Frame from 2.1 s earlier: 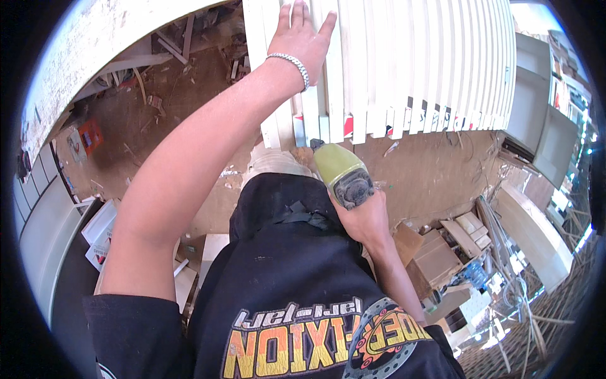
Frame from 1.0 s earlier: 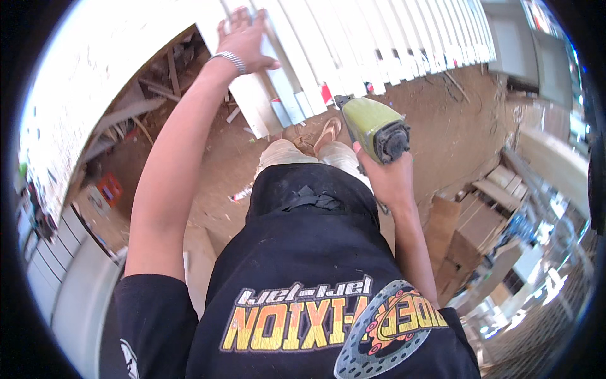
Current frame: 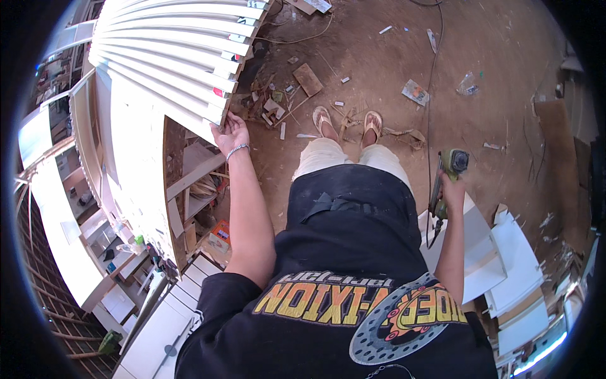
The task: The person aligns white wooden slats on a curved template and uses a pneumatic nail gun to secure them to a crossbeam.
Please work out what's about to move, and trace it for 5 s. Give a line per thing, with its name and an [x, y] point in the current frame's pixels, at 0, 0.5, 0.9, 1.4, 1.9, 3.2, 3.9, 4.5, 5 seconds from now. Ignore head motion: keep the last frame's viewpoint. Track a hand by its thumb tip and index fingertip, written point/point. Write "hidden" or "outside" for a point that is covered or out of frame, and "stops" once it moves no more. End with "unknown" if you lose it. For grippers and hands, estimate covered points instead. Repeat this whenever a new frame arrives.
green pneumatic nail gun: [449, 172] [430, 157] [432, 156] [425, 162] [429, 178] [401, 59] outside [167, 76] [161, 83]
left hand: [207, 124]/[223, 116] [211, 119]/[225, 115] [212, 118]/[228, 112] [217, 120]/[232, 115] [225, 67]/[214, 67] [209, 30]/[188, 42] [173, 77]/[163, 90] [167, 106]/[170, 108] [166, 106]/[171, 106]
right hand: [441, 171]/[443, 175] [423, 165]/[429, 163] [424, 165]/[429, 164] [417, 172]/[424, 170] [420, 186]/[420, 189] [394, 70]/[404, 72] outside [170, 82]/[179, 73] [164, 88]/[171, 79]

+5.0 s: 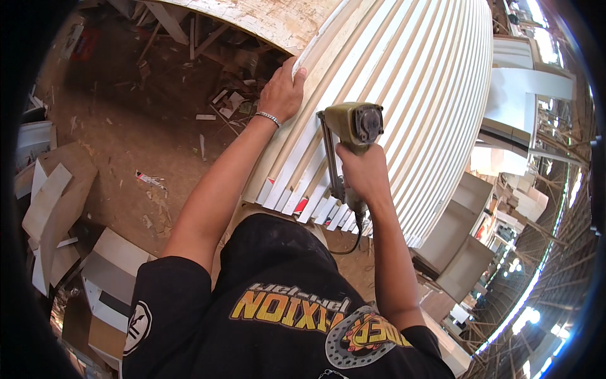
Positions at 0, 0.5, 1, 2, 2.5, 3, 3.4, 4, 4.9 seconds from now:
green pneumatic nail gun: [350, 135] [369, 149] [377, 160] [398, 177] [409, 184] [417, 190] [410, 185] [415, 192] [434, 243]
left hand: [302, 69]/[294, 58] [303, 70]/[294, 58] [303, 68]/[292, 59] [299, 66]/[278, 52] [294, 63]/[273, 51] [298, 64]/[270, 49] [298, 63]/[269, 47] [297, 62]/[264, 52] [395, 248]/[383, 256]
right hand: [341, 146]/[346, 155] [356, 159]/[358, 172] [366, 166]/[366, 178] [388, 184]/[385, 195] [397, 190]/[390, 197] [404, 193]/[398, 201] [401, 192]/[394, 204] [406, 200]/[400, 208] [434, 248]/[424, 232]

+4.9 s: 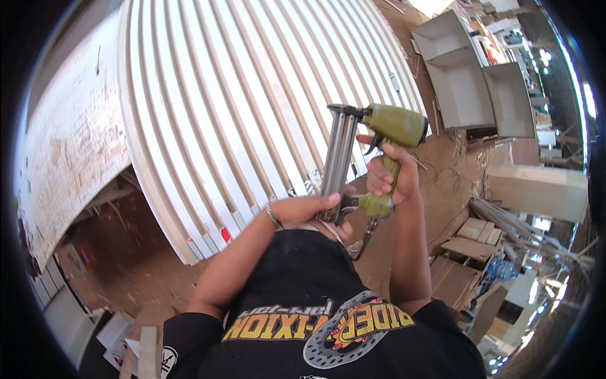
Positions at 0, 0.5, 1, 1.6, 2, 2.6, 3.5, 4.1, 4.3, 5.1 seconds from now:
green pneumatic nail gun: [383, 137] [406, 169] [391, 176] [349, 110] [364, 109] [377, 104] [396, 95] [429, 112] [436, 120] [410, 98]
left hand: [330, 195]/[344, 206] [350, 242]/[368, 220] [301, 186]/[322, 172] [229, 116]/[218, 113] [242, 112]/[230, 105] [237, 113]/[228, 108] [231, 114]/[221, 111] [415, 148]/[413, 149] [414, 150]/[410, 150] [324, 99]/[309, 85]
right hand: [388, 144]/[359, 139] [409, 178]/[382, 167] [389, 181]/[368, 178] [343, 122]/[348, 133] [360, 122]/[365, 130] [373, 116]/[376, 123] [393, 106]/[395, 112] [433, 116]/[416, 114] [437, 122]/[423, 119] [408, 107]/[409, 115]

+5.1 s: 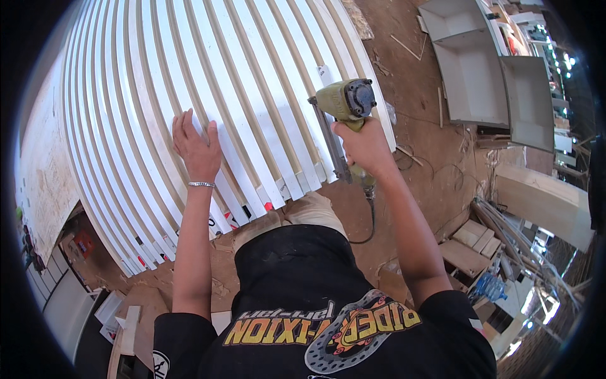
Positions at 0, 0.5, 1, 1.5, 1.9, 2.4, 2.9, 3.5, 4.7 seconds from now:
green pneumatic nail gun: [344, 109] [362, 112] [374, 96] [385, 74] [413, 59] [406, 54] [414, 141] [376, 258] [407, 222]
left hand: [214, 123]/[193, 111] [215, 122]/[197, 111] [211, 122]/[195, 111] [209, 122]/[194, 112] [206, 123]/[193, 112] [203, 124]/[192, 113] [224, 121]/[197, 116] [361, 245]/[356, 228] [246, 117]/[220, 122]
right hand: [336, 124]/[341, 136] [351, 126]/[357, 132] [367, 108]/[371, 118] [378, 88]/[384, 101] [405, 69]/[407, 80] [399, 66]/[403, 76] [411, 151]/[415, 153] [386, 265]/[378, 253] [394, 226]/[394, 225]

